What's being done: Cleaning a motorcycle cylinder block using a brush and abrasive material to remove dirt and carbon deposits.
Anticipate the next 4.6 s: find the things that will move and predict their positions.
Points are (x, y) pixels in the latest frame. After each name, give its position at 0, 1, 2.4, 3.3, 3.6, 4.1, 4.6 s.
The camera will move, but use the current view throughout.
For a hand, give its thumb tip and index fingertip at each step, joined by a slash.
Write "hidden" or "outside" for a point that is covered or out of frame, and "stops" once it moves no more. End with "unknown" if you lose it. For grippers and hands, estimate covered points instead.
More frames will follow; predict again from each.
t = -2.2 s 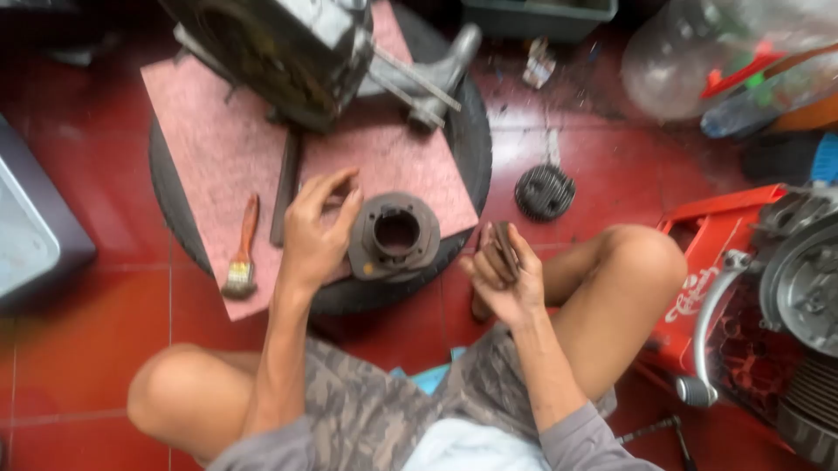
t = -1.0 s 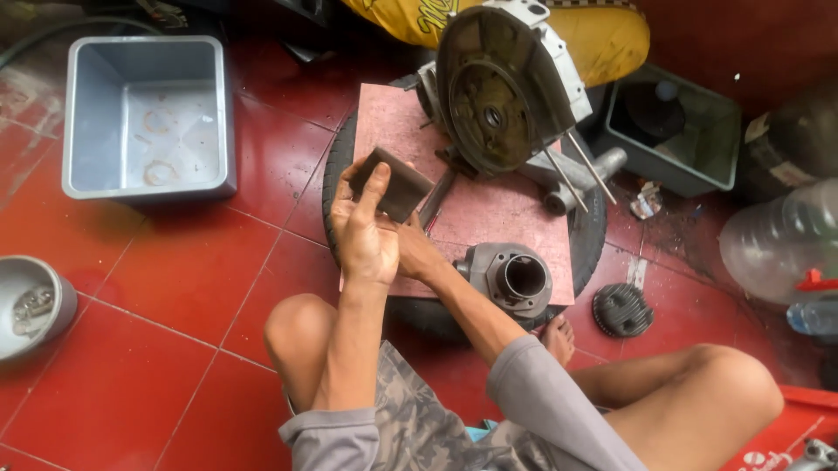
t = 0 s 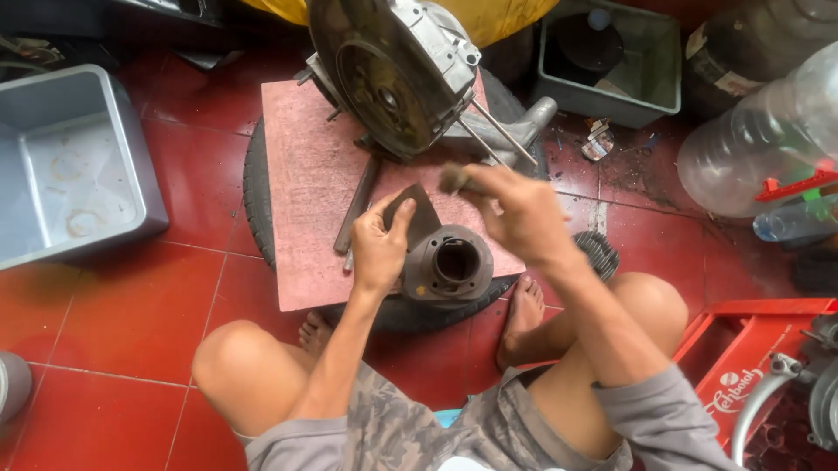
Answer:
dark square of sandpaper: (414, 216) (399, 207) (424, 219) (428, 224) (407, 210) (417, 221) (410, 206)
orange-handled paintbrush: (471, 187) (473, 171) (478, 199) (471, 223) (463, 228) (458, 237) (494, 206)
left hand: (414, 205)/(410, 192) (396, 197)/(402, 184) (430, 211)/(440, 200) (426, 212)/(427, 196) (411, 201)/(416, 183) (418, 209)/(423, 181) (406, 193)/(408, 173)
right hand: (465, 191)/(458, 173) (453, 171)/(468, 166) (468, 164)/(474, 148) (455, 190)/(461, 172) (448, 203)/(453, 185) (443, 199)/(452, 184) (488, 168)/(497, 153)

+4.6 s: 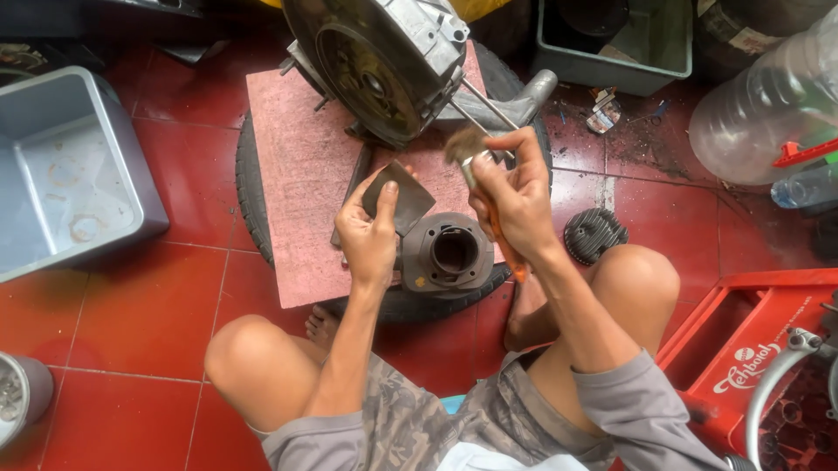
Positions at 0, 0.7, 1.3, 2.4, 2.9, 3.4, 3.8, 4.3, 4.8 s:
dark square of sandpaper: (401, 199) (411, 212) (426, 219) (395, 204) (374, 237) (430, 198) (532, 191) (493, 239) (491, 274)
orange-handled paintbrush: (487, 196) (456, 202) (458, 189) (486, 168) (449, 192) (453, 198) stops
left hand: (396, 187)/(397, 165) (414, 207)/(413, 180) (423, 209)/(420, 185) (392, 194)/(391, 172) (344, 218)/(393, 176) (413, 197)/(395, 190) (504, 240)/(500, 231) (487, 264)/(461, 225) (472, 292)/(464, 238)
right hand: (479, 157)/(488, 140) (424, 203)/(425, 191) (441, 190)/(442, 177) (474, 179)/(498, 139) (456, 216)/(451, 189) (471, 184)/(460, 181) (537, 181)/(545, 181) (476, 254)/(484, 228) (479, 267)/(484, 262)

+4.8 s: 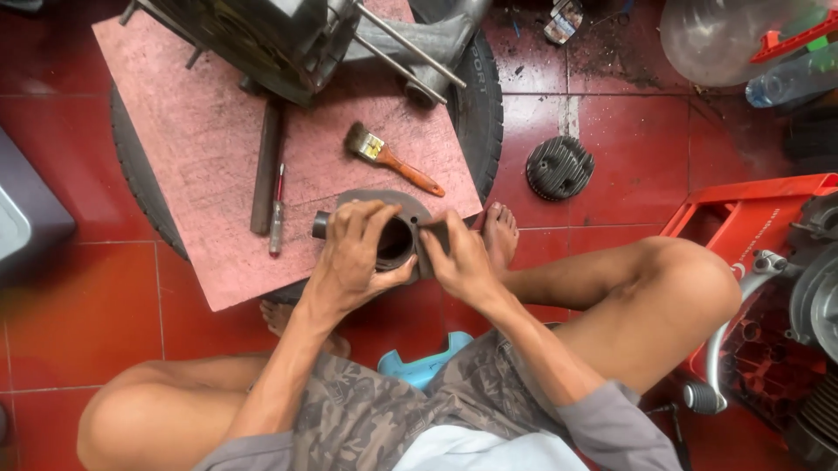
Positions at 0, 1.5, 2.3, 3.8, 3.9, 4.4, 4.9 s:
dark square of sandpaper: (433, 243) (448, 217) (436, 265) (450, 247) (437, 263) (441, 203) (434, 244)
left hand: (416, 263)/(397, 205) (386, 267)/(373, 180) (391, 240)/(365, 190) (392, 233)/(377, 202) (388, 233)/(376, 201) (384, 232)/(363, 206) (364, 232)/(372, 202)
right hand: (419, 237)/(424, 230) (425, 208)/(442, 208) (424, 251)/(429, 249) (430, 241)/(441, 237) (421, 251)/(429, 252) (423, 204)/(425, 196) (426, 235)/(420, 226)

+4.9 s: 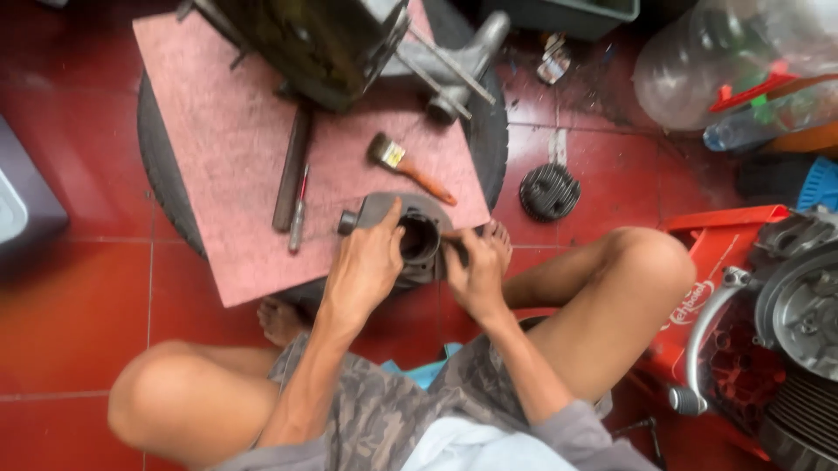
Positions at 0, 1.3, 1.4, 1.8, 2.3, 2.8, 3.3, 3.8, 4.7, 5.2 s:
dark square of sandpaper: (454, 249) (444, 232) (434, 205) (440, 239) (449, 230) (447, 198) (453, 240) (441, 201) (376, 174) (381, 185)
orange-handled paintbrush: (409, 169) (409, 169) (409, 169) (409, 169) (409, 169) (409, 169) (409, 169) (409, 169) (410, 166) (479, 180)
left hand: (395, 232)/(399, 206) (394, 229)/(401, 198) (392, 229)/(399, 199) (390, 226)/(398, 195) (397, 232)/(405, 199) (395, 228)/(400, 198) (395, 229)/(400, 199) (394, 232)/(400, 200) (356, 172)/(371, 179) (377, 179)/(379, 176)
right hand: (447, 241)/(443, 231) (434, 236)/(430, 224) (423, 206)/(423, 185) (430, 238)/(438, 228) (439, 223)/(445, 225) (421, 202)/(417, 182) (434, 237)/(440, 231) (426, 206)/(428, 187) (428, 179)/(436, 175) (495, 161)/(500, 162)

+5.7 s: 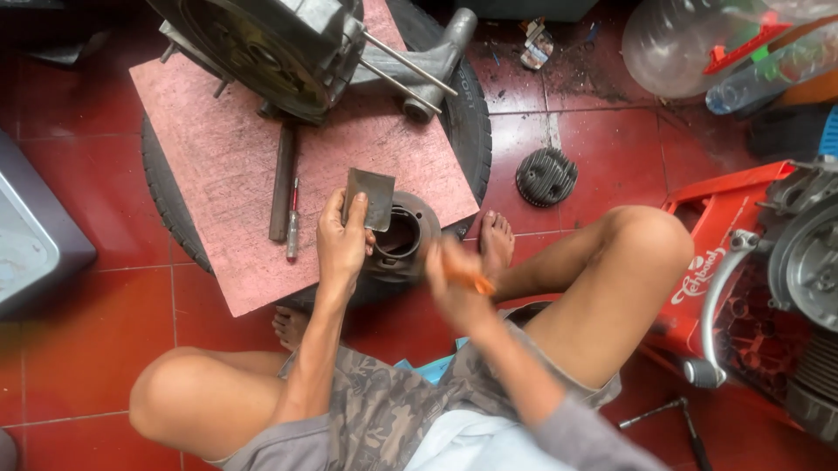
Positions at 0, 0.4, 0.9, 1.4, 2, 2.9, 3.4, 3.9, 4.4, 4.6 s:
dark square of sandpaper: (371, 199) (371, 193) (370, 194) (393, 189) (388, 187) (385, 194) (426, 176) (430, 174) stops
orange-handled paintbrush: (458, 273) (468, 255) (461, 229) (465, 236) (461, 200) (467, 279) (455, 312) (473, 303) (480, 312) (471, 300)
left hand: (361, 196)/(366, 191) (362, 190)/(368, 186) (360, 190)/(366, 187) (383, 187)/(382, 180) (382, 188)/(380, 182) (379, 193)/(378, 192) (418, 180)/(420, 170) (421, 179)/(425, 174) stops
right hand: (432, 249)/(429, 264) (443, 228)/(449, 219) (426, 213)/(428, 214) (441, 223)/(446, 230) (431, 199)/(432, 214) (439, 269)/(445, 282) (419, 290)/(412, 278) (443, 288)/(431, 270) (437, 298)/(436, 285) (424, 290)/(424, 278)

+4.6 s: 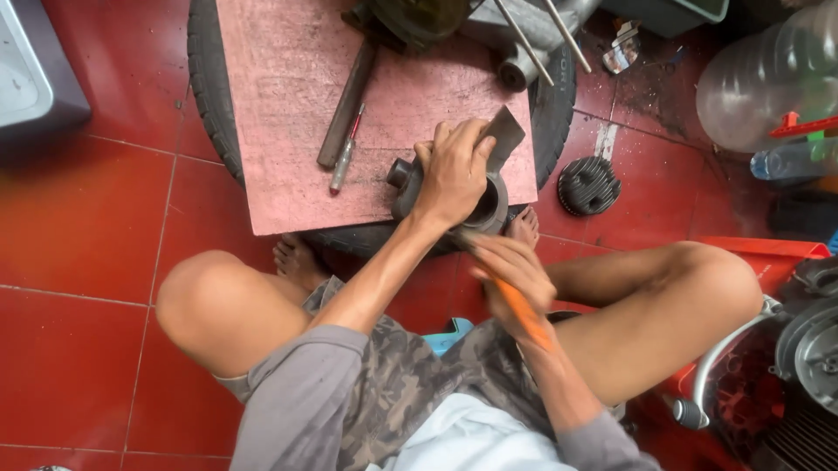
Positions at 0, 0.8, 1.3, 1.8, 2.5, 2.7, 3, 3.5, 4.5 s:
dark square of sandpaper: (501, 136) (508, 142) (440, 62) (481, 118) (471, 106) (471, 112) (468, 108) (463, 109) (449, 111)
orange-handled paintbrush: (504, 285) (465, 292) (463, 287) (546, 212) (529, 241) (535, 196) (518, 252) (526, 173) (490, 264)
left hand: (493, 138)/(491, 134) (495, 141)/(504, 131) (414, 78)/(446, 85) (484, 151)/(484, 128) (473, 140)/(481, 112) (472, 144)/(480, 116) (473, 140)/(480, 113) (467, 143)/(474, 114) (455, 147)/(464, 114)
right hand: (468, 264)/(472, 250) (445, 255)/(445, 253) (437, 266)/(438, 250) (513, 194)/(510, 211) (508, 205)/(494, 209) (504, 180)/(499, 192) (501, 217)/(486, 228) (504, 150)/(492, 166) (470, 232)/(460, 235)

